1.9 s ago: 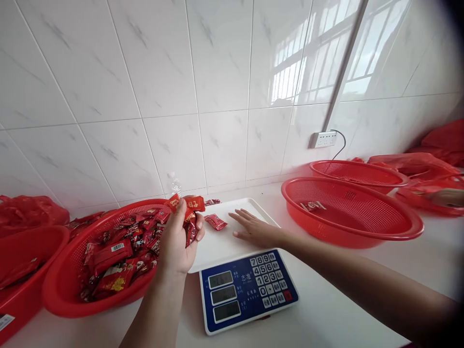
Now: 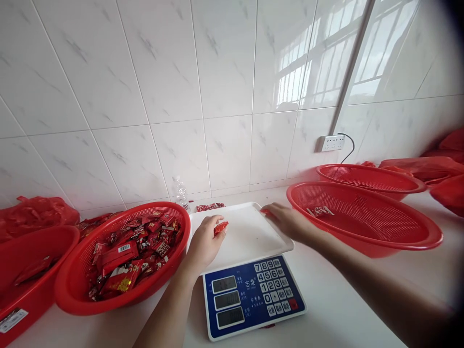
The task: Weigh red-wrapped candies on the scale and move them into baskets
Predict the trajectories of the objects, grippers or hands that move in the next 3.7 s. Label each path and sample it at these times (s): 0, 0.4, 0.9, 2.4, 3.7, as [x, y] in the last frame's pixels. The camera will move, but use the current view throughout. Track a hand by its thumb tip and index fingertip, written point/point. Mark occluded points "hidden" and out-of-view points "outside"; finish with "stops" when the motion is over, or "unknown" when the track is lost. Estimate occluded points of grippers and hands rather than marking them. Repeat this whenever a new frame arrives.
left hand: [226, 228]/[226, 217] [227, 244]/[226, 223] [207, 233]/[213, 229] [176, 248]/[173, 246] [239, 255]/[233, 217]
right hand: [266, 213]/[260, 212] [297, 208]/[294, 203] [242, 249]/[234, 241] [249, 248]/[241, 244] [249, 248]/[240, 244]

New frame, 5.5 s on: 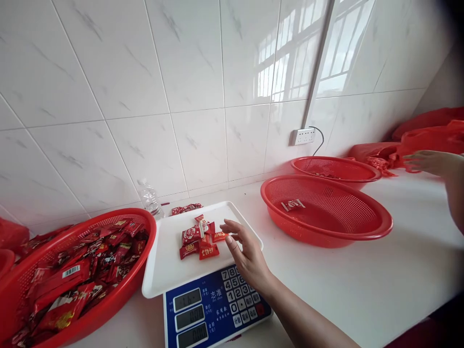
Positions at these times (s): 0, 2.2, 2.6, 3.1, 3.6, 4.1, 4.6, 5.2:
right hand: [228, 236]/[223, 222] [224, 240]/[220, 225] [222, 242]/[219, 228] [220, 245]/[217, 231] [222, 243]/[218, 228] [221, 244]/[217, 228] [220, 245]/[216, 228] [214, 250]/[208, 232]

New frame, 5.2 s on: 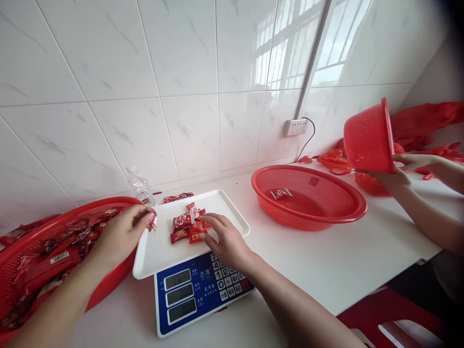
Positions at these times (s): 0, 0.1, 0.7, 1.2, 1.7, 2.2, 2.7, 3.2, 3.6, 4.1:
red oval plastic basket: [307, 196] [307, 196] [307, 196] [307, 196] [295, 192] [296, 195] [288, 198] stops
bunch of red-wrapped candies: [189, 225] [189, 225] [183, 226] [189, 226] [191, 226] [191, 226] [176, 220] [154, 214] stops
left hand: [152, 214]/[150, 216] [173, 225]/[172, 224] [179, 224]/[184, 218] [181, 231]/[186, 222] [179, 232]/[186, 221] [180, 232]/[186, 222] [168, 220]/[173, 220] [161, 212]/[163, 208] [163, 212]/[164, 205] [164, 212]/[160, 199]
right hand: [202, 234]/[197, 218] [197, 235]/[194, 212] [196, 217]/[192, 218] [208, 214]/[205, 194] [272, 225]/[260, 213] [271, 209]/[264, 197] [200, 235]/[189, 226] [199, 209]/[192, 205] [202, 220]/[193, 216] [203, 219]/[195, 211]

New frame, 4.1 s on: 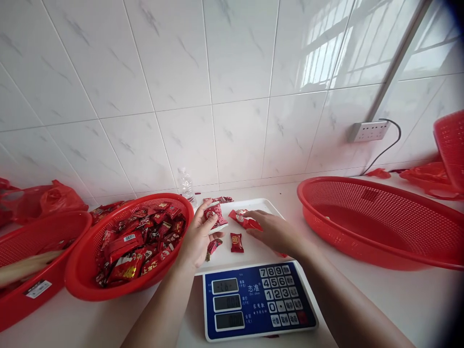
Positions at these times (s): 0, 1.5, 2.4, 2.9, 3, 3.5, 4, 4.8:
bunch of red-wrapped candies: [215, 216] [230, 229] [224, 231] [227, 236] [229, 233] [208, 219] [229, 231] [203, 216]
left hand: [218, 214]/[212, 199] [229, 217]/[238, 217] [227, 219]/[230, 212] [231, 219]/[239, 215] [231, 220]/[234, 212] [211, 211]/[212, 204] [234, 222]/[231, 228] [204, 205]/[202, 205]
right hand: [251, 227]/[242, 217] [236, 228]/[224, 218] [246, 217]/[241, 215] [238, 234]/[242, 194] [242, 230]/[246, 189] [257, 237]/[248, 232] [246, 220]/[241, 205] [273, 237]/[264, 223]

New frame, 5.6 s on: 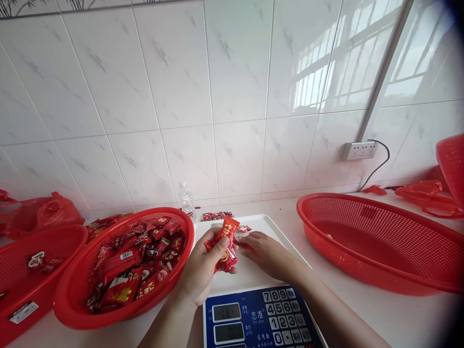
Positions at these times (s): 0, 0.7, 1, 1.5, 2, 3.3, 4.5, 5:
bunch of red-wrapped candies: [225, 246] [225, 247] [225, 246] [228, 250] [225, 247] [235, 251] [233, 247] [241, 245]
orange-red candy with gold lettering: [260, 255] [271, 261] stops
left hand: [229, 235]/[231, 234] [229, 234]/[231, 235] [229, 234]/[232, 233] [234, 237]/[238, 239] [228, 231]/[233, 231] [243, 245]/[244, 235] [234, 236]/[233, 230] [239, 250]/[227, 225]
right hand: [242, 250]/[235, 244] [248, 232]/[246, 238] [253, 237]/[245, 218] [250, 239]/[234, 231] [252, 253]/[233, 258] [243, 237]/[238, 242] [236, 236]/[228, 228] [246, 239]/[229, 234]

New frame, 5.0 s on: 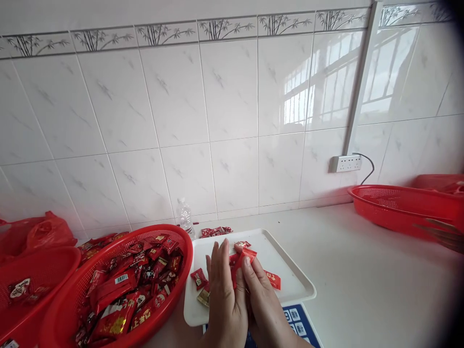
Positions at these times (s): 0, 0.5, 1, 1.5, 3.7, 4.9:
bunch of red-wrapped candies: [241, 263] [244, 270] [347, 220] hidden hidden hidden
dark red wrapped candy: [199, 278] [199, 278] [214, 283] [217, 283] [227, 276] [227, 276]
left hand: [240, 268]/[226, 242] [249, 281]/[228, 242] [220, 280]/[217, 254] [212, 290]/[216, 261] unknown
right hand: [245, 256]/[228, 251] [246, 250]/[233, 254] [347, 201]/[345, 211] [338, 219]/[338, 208] [266, 286]/[247, 258] [264, 288]/[246, 262]

